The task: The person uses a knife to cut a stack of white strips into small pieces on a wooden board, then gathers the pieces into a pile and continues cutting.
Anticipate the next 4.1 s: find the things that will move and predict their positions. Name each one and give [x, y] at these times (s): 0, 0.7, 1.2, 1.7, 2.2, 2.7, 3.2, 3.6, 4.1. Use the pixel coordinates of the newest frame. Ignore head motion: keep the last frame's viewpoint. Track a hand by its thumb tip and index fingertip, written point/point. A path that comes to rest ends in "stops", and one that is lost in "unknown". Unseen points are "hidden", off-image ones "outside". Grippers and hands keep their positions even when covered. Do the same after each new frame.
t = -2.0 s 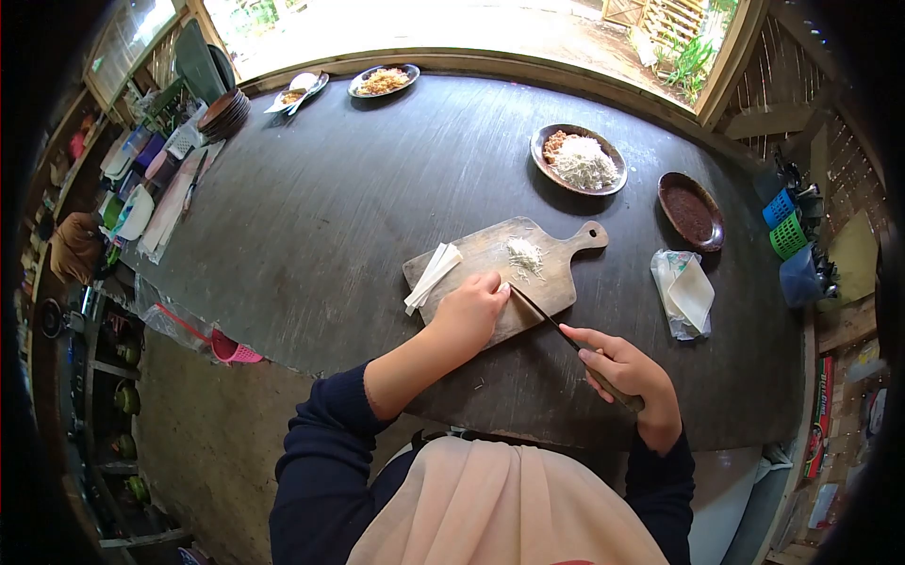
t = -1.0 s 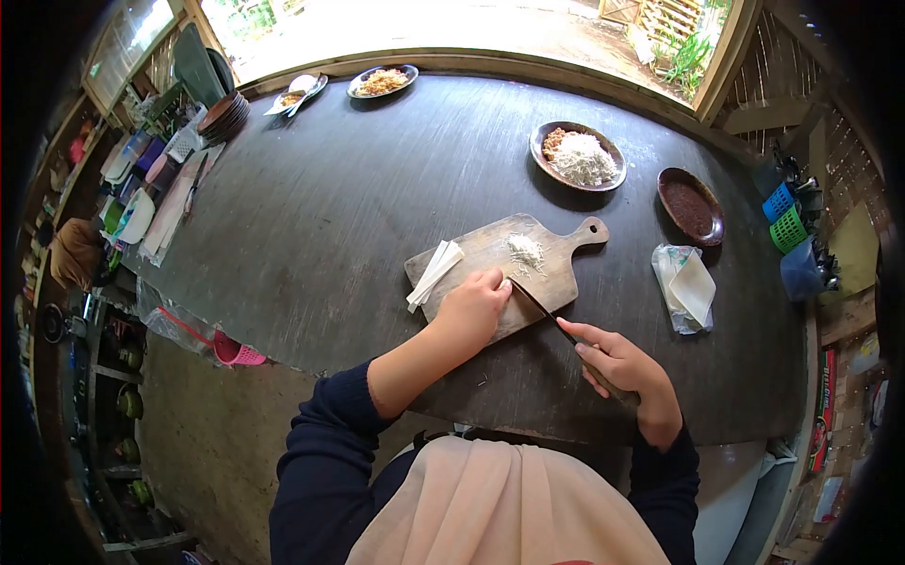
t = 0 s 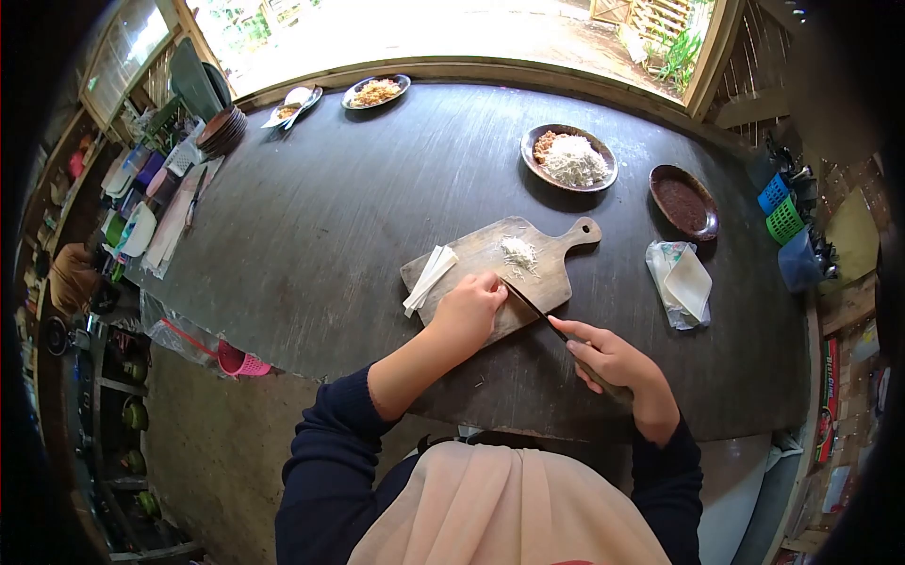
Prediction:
left hand: [490, 307]/[503, 297] [488, 307]/[503, 296] [493, 303]/[502, 292] [484, 289]/[491, 286] [488, 291]/[491, 285] [487, 295]/[494, 287] [496, 295]/[497, 296] stops
right hand: [570, 350]/[550, 324] [565, 351]/[545, 325] [574, 349]/[553, 328] [576, 353]/[562, 321] [589, 347]/[572, 317] [583, 339]/[563, 315] [580, 343]/[561, 319] [584, 348]/[566, 325] [575, 349]/[558, 325]

